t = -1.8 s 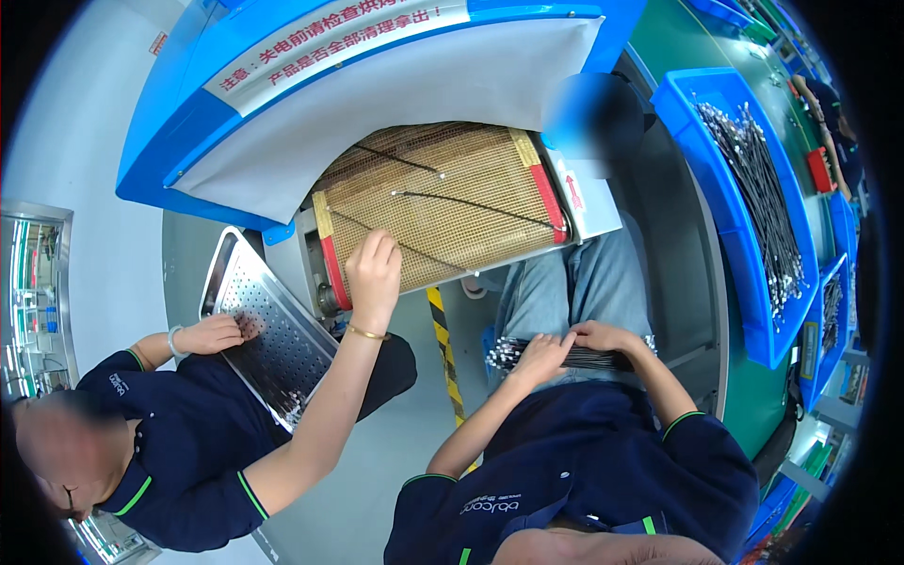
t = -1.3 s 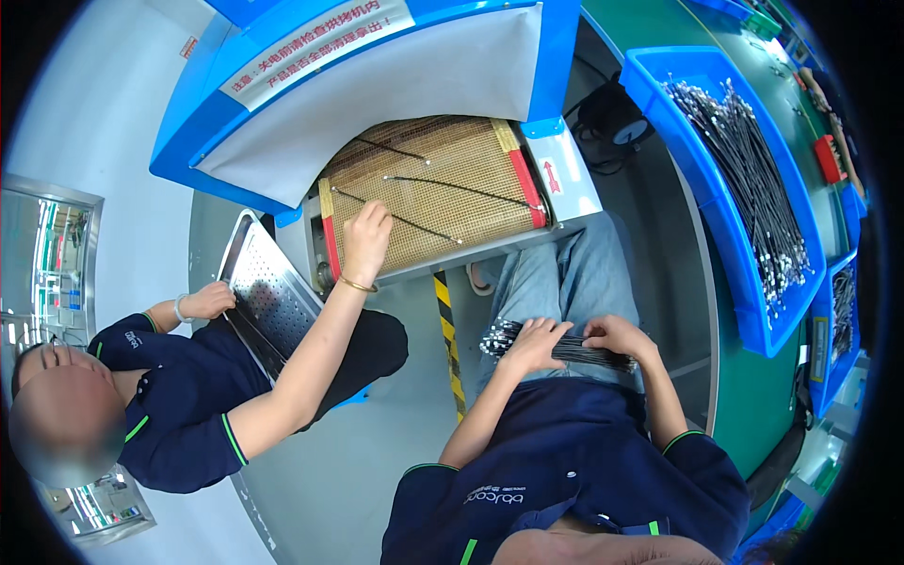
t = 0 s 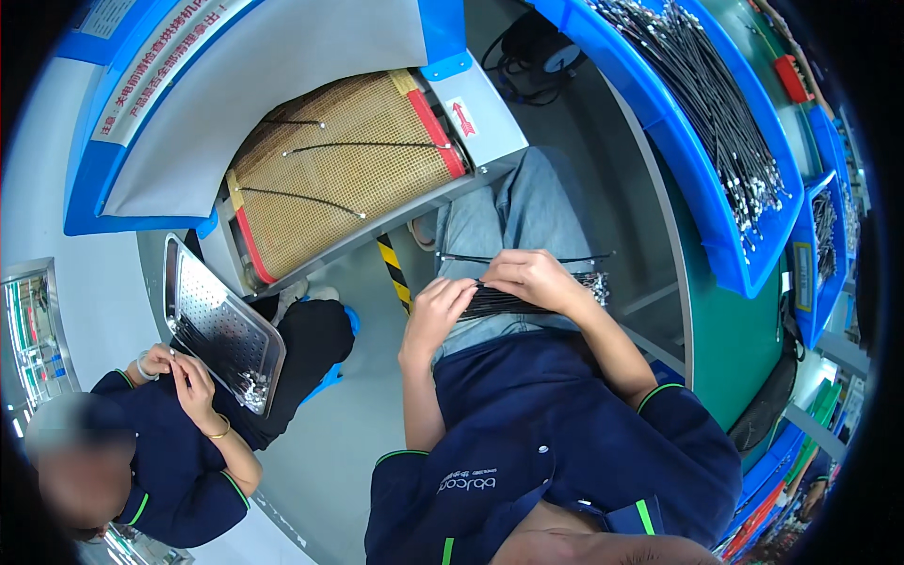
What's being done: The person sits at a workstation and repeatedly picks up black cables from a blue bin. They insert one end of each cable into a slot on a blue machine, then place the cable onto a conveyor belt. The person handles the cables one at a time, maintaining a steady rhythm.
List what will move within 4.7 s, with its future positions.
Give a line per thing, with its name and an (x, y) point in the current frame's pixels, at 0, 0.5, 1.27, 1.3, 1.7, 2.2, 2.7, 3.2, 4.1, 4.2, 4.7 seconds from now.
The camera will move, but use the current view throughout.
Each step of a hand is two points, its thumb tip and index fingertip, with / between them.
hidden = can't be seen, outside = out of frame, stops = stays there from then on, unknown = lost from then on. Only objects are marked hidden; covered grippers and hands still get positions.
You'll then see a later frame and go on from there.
black cable with metal tips: (534, 268) (541, 263) (547, 261) (547, 261) (541, 252) (537, 251) (493, 246) (488, 251) (485, 256) (480, 255) (402, 170)
left hand: (473, 292)/(470, 284) (479, 290)/(476, 280) (472, 286)/(471, 280) (472, 286)/(471, 279) (443, 285)/(441, 281) (431, 289)/(429, 283) (379, 292)/(376, 289) (367, 300)/(364, 298) (362, 300)/(359, 299) (360, 297)/(357, 294) (313, 192)/(308, 190)
right hand: (493, 286)/(488, 278) (495, 286)/(493, 279) (506, 280)/(501, 272) (506, 280)/(501, 272) (518, 268)/(513, 258) (504, 270)/(502, 259) (549, 243)/(549, 236) (547, 245)/(548, 238) (547, 259)/(552, 251) (544, 258)/(550, 250) (485, 203)/(492, 194)

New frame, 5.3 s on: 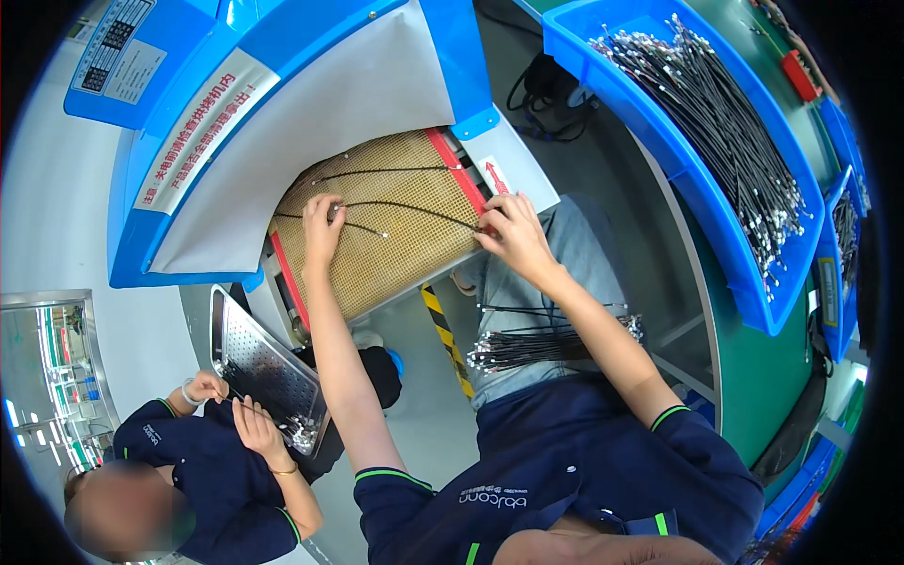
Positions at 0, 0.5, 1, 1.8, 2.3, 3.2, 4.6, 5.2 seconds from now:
black cable with metal tips: (410, 208) (419, 163) stops
black cable with metal tips: (544, 328) (544, 328) (559, 315) (585, 298) (585, 299) (585, 302) (574, 301) (556, 299)
left hand: (342, 208)/(336, 198) (454, 298)/(452, 283) (486, 320)/(483, 299) (508, 326)/(501, 320) (514, 325)/(511, 318) (511, 326)/(512, 320) (488, 327)/(487, 321) (458, 331)/(457, 327)
right hand: (484, 235)/(489, 224) (559, 319)/(555, 306) (559, 316)/(558, 311) (538, 319)/(537, 312) (543, 321)/(540, 312) (542, 320)/(541, 313) (560, 307)/(557, 300) (571, 299)/(572, 290)

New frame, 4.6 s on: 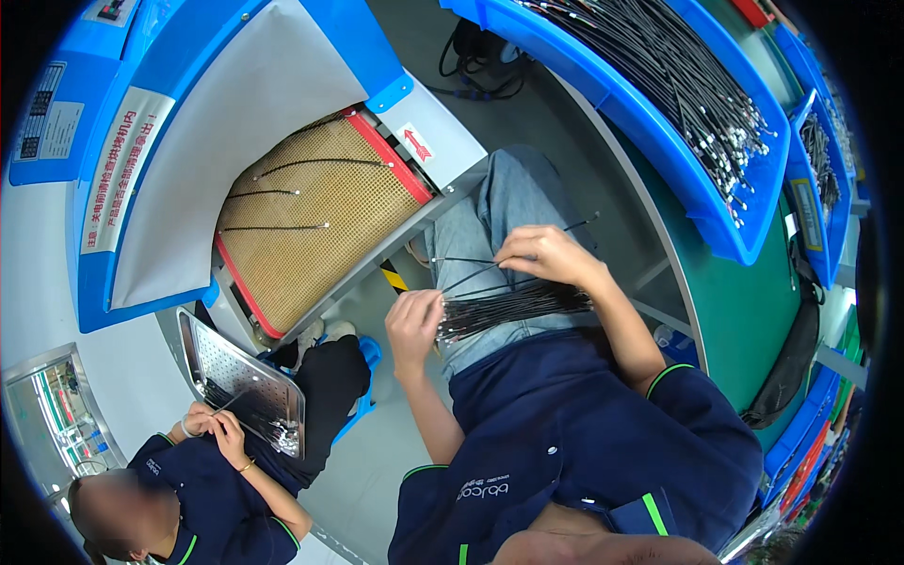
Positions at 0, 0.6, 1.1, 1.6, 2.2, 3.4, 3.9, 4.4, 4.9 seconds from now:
black cable with metal tips: (513, 257) (494, 259) (461, 269) (465, 266) (404, 254) (326, 184) stops
black cable with metal tips: (492, 261) (492, 261) (492, 261) (492, 261) (492, 261) (478, 256) (495, 268) (536, 264) (529, 268)
left hand: (436, 300)/(433, 295) (407, 310)/(404, 307) (381, 324)/(377, 321) (377, 327)/(372, 322) (335, 291)/(332, 288) (316, 254)/(308, 241) (425, 288)/(420, 272) (463, 295)/(461, 283) (471, 290)/(468, 283)
right hand: (506, 266)/(502, 259) (515, 256)/(514, 247) (535, 237)/(535, 228) (534, 241)/(537, 235) (505, 228)/(506, 222) (491, 254)/(489, 243) (504, 271)/(500, 265) (495, 284)/(487, 275) (490, 287)/(483, 279)

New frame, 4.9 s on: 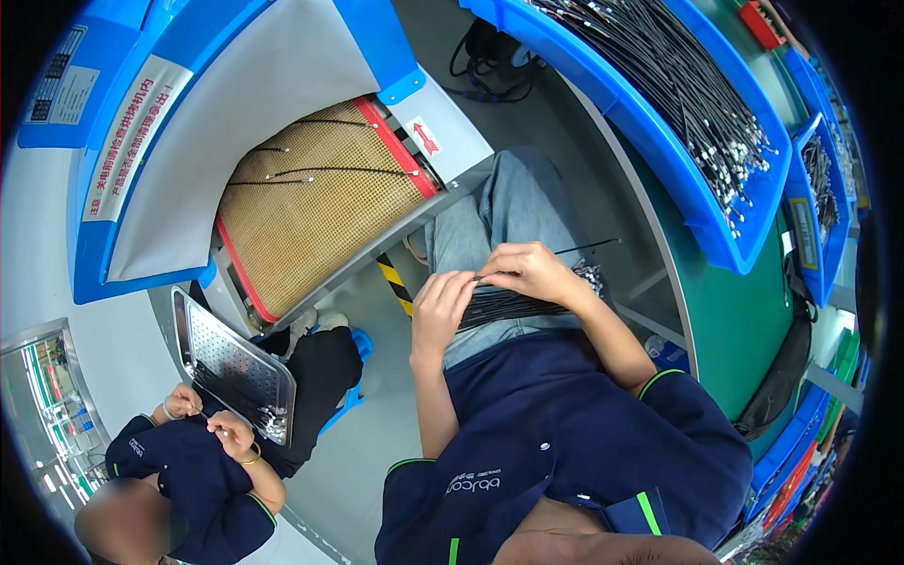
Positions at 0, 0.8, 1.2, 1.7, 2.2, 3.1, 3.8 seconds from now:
black cable with metal tips: (534, 258) (522, 259) (487, 254) (479, 255) (474, 263) (474, 274) (430, 255)
left hand: (471, 284)/(468, 276) (461, 286)/(458, 282) (404, 299)/(400, 296) (382, 308)/(378, 305) (377, 313)/(372, 310) (370, 318)/(367, 316) (346, 286)/(342, 281)
right hand: (489, 282)/(483, 274) (497, 279)/(489, 269) (539, 244)/(541, 235) (548, 236)/(550, 230) (549, 247)/(549, 239) (550, 254)/(551, 247) (527, 245)/(528, 238)

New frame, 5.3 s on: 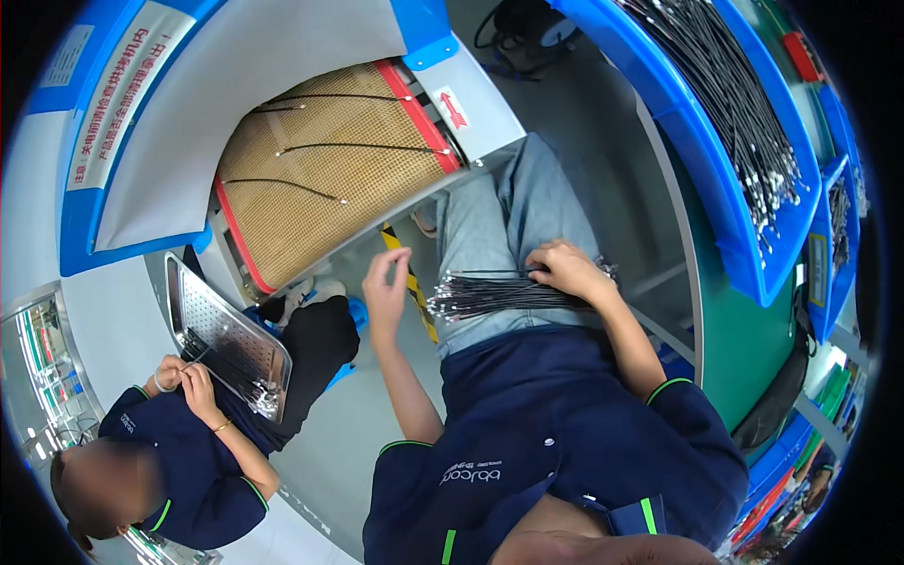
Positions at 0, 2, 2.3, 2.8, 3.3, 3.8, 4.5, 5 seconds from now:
black cable with metal tips: (520, 271) (527, 260) (523, 257) (498, 254) (491, 243) (474, 250) (479, 290) (478, 298)
left hand: (401, 259)/(401, 251) (459, 283)/(458, 277) (454, 284)/(451, 278) (407, 291)/(403, 288) (398, 289)/(395, 285) (370, 301)/(366, 298) (344, 338)/(341, 337) (344, 341)/(339, 339)
right hand: (533, 276)/(531, 265) (491, 279)/(487, 270) (506, 271)/(496, 261) (540, 250)/(541, 241) (522, 240)/(523, 235) (546, 236)/(543, 226) (567, 271)/(567, 265) (571, 280)/(572, 274)

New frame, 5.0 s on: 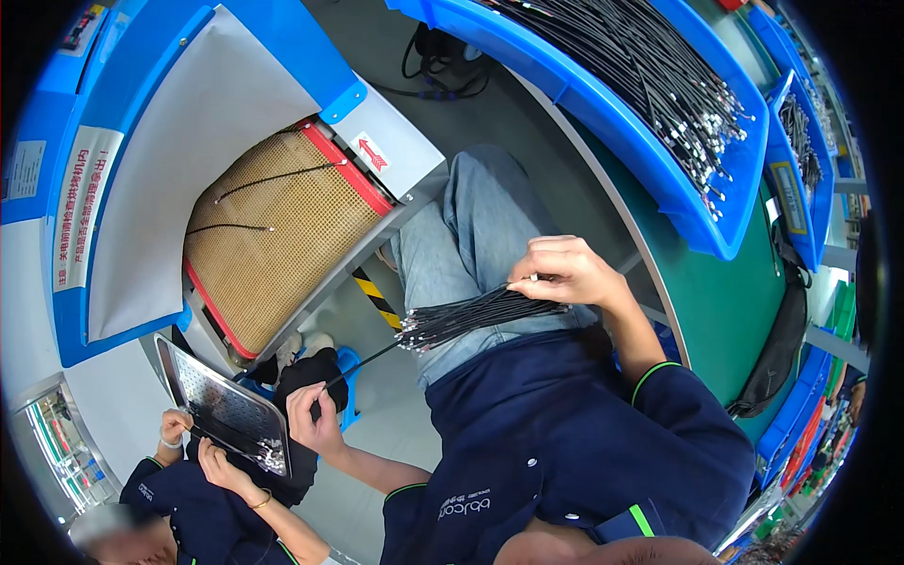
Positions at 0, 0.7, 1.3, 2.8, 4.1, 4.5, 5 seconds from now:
black cable with metal tips: (429, 326) (380, 280) (277, 216) (277, 205) stops
black cable with metal tips: hidden hidden hidden (481, 298) (491, 269) (490, 273) (490, 277)
left hand: (323, 389)/(317, 388) (284, 315)/(278, 312) (242, 212)/(239, 208) (416, 325)/(413, 313) (425, 312)/(421, 307) (427, 318)/(419, 310) (426, 321)/(420, 316)
right hand: (516, 289)/(515, 283) (500, 253)/(503, 247) (386, 228)/(388, 218) (498, 307)/(502, 297) (468, 297)/(459, 290) (471, 298)/(463, 290) (469, 300)/(466, 292)

